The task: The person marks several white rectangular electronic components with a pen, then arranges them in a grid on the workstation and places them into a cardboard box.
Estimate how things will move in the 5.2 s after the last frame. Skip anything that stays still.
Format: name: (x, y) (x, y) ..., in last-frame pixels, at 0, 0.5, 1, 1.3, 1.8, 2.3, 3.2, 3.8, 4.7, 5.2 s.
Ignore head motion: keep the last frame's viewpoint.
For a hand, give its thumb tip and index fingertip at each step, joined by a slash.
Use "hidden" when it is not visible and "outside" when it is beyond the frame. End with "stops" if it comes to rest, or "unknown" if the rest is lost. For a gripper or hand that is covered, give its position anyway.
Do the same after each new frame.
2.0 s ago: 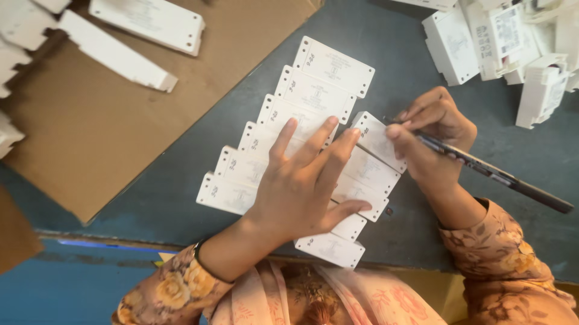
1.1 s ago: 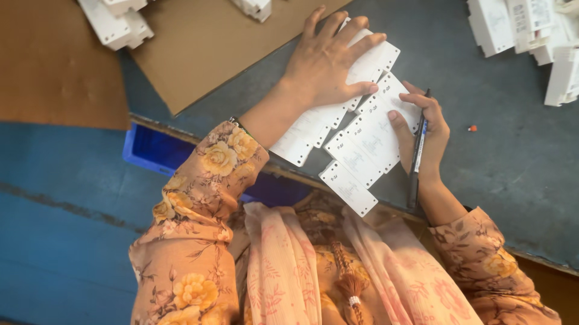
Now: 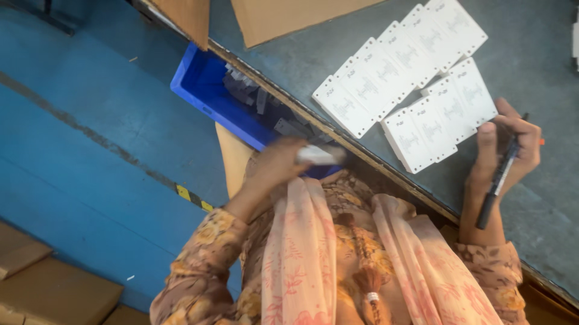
black marker pen: (502, 172) (495, 162) (500, 163) (501, 162) (502, 162) (503, 163) (497, 168) (406, 166) (393, 187) outside
batch of three white components: (360, 88) (366, 104) (337, 125) (299, 154) hidden hidden hidden hidden hidden hidden
batch of three white components: (432, 41) (432, 41) (432, 41) (432, 41) (432, 41) (300, 166) hidden hidden hidden hidden
batch of four white components: (441, 116) (441, 116) (441, 116) (441, 116) (441, 116) (441, 116) (425, 124) (346, 116) hidden hidden
left hand: (312, 167)/(310, 143) (335, 136)/(415, 67) (312, 154)/(364, 120) (304, 182)/(313, 131) (365, 91)/(492, 19) (278, 206)/(325, 136) (363, 170)/(464, 125) (325, 139)/(363, 135) (300, 171)/(297, 153) (382, 169)/(396, 150)
right hand: (480, 124)/(495, 121) (473, 116)/(490, 116) (483, 115)/(495, 115) (486, 113)/(494, 111) (491, 110)/(496, 107) (491, 111)/(495, 109) (480, 123)/(478, 124) (366, 134)/(387, 125) (361, 155)/(369, 149) outside

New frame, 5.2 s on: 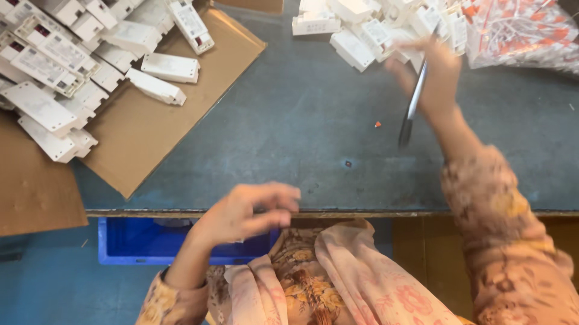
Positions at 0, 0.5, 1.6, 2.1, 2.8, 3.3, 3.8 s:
black marker pen: (417, 90) hidden (353, 93) (363, 180) (374, 208) (388, 175) (360, 133)
white rectangular component: hidden hidden (320, 150) (322, 155) (324, 188) (309, 185) (293, 184)
white rectangular component: hidden hidden hidden hidden (312, 162) (300, 163) (300, 163)
white rectangular component: hidden hidden (287, 118) (295, 125) (304, 138) (299, 140) (299, 140)
left hand: (282, 216)/(289, 193) (300, 178)/(284, 148) (295, 164)/(269, 132) (279, 131)/(287, 111) (304, 172)/(305, 139) (301, 187)/(307, 180) (288, 108)/(284, 88)

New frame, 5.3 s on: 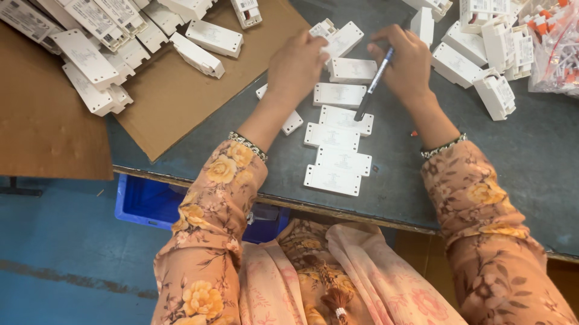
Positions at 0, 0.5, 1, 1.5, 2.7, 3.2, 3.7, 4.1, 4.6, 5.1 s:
black marker pen: (380, 72) (366, 67) (373, 86) (455, 134) (460, 227) (488, 253) (425, 231) (406, 213) (406, 218) (389, 215)
blue plastic bin: (194, 206) (194, 206) (194, 206) (194, 206) (194, 206) (194, 206) (198, 217) (207, 205) (195, 214) (203, 213)
white rectangular component: (353, 70) (355, 70) (350, 77) (348, 82) stops
white rectangular component: (344, 40) (346, 48) (352, 60) stops
white rectangular component: (321, 32) (320, 35) (317, 107) (395, 179) (383, 266) stops
left hand: (332, 55)/(330, 38) (323, 45)/(319, 17) (307, 123)/(304, 96) (382, 189)/(389, 163) (358, 193)/(362, 189) (339, 223)/(342, 219) (233, 248)/(233, 218) (232, 223)/(238, 204) (245, 227)/(249, 215) (242, 218)/(249, 198)
right hand: (362, 37)/(370, 28) (341, 50)/(343, 31) (352, 68)/(360, 48) (432, 106)/(445, 91) (450, 187)/(452, 184) (478, 212)/(485, 215) (407, 197)/(416, 193) (394, 184)/(404, 177) (400, 187)/(405, 180) (384, 182)/(389, 173)

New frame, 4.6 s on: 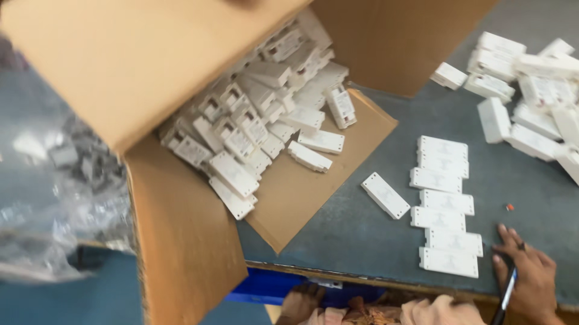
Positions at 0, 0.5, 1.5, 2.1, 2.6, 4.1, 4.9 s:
black marker pen: (508, 287) (500, 290) hidden outside outside hidden outside
blue plastic bin: (280, 289) (299, 291) hidden (302, 246) stops
white rectangular component: (451, 323) (451, 323) (451, 323) (451, 323) (451, 323) hidden outside
left hand: (326, 297)/(327, 285) (332, 292)/(335, 270) outside outside outside outside outside

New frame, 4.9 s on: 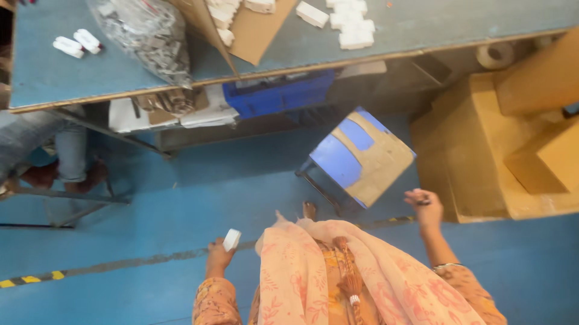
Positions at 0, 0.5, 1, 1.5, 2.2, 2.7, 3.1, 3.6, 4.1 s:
black marker pen: (422, 200) (351, 110) (377, 60) (389, 26) (402, 40) (424, 51) stops
blue plastic bin: (279, 93) (279, 93) (279, 93) (279, 93) (279, 93) (279, 93) (279, 93) (279, 93) (255, 95)
white rectangular component: (232, 239) (216, 199) (203, 173) (202, 172) (256, 143) (294, 95) (314, 78) (310, 94) hidden
left hand: (243, 240)/(226, 224) (230, 191)/(212, 180) (215, 171)/(202, 159) (216, 170)/(201, 165) (254, 132)/(245, 139) (307, 93)/(287, 88) (327, 82)/(313, 69) (315, 95)/(308, 78) (298, 73)/(283, 70)
right hand: (412, 175)/(411, 175) (337, 86)/(344, 86) (369, 37)/(380, 37) outside (396, 16)/(395, 23) (402, 34)/(406, 33) (412, 45)/(419, 37) (412, 43)/(418, 37) (407, 42)/(413, 34)

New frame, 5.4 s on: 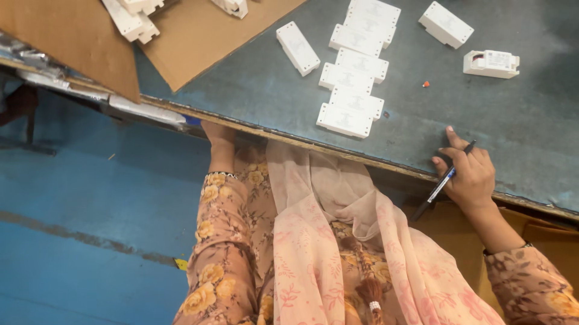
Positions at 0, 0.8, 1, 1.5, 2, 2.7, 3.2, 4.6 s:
black marker pen: (443, 181) (456, 186) (457, 192) (451, 182) (428, 136) (490, 113) (490, 105) (418, 163)
blue plastic bin: (192, 121) (170, 123) (166, 123) (166, 123) (205, 131) (178, 113) (178, 113) hidden
white rectangular component: hidden (226, 145) (224, 157) (248, 151) (275, 145) (270, 169) (409, 147) (395, 145)
white rectangular component: (491, 63) (491, 63) (491, 63) (491, 63) (491, 63) (490, 64) (483, 77) (401, 115)
left hand: (235, 89)/(228, 83) (227, 141)/(219, 129) (232, 151)/(219, 141) (268, 151)/(258, 149) (273, 140)/(268, 129) (280, 182)/(267, 159) (394, 157)/(412, 132) (327, 107)/(335, 72)
right hand: (431, 153)/(443, 149) (441, 166)/(449, 162) (441, 172)/(448, 168) (437, 159)/(446, 157) (406, 107)/(412, 103) (478, 89)/(496, 81) (471, 87)/(491, 73) (393, 169)/(405, 124)

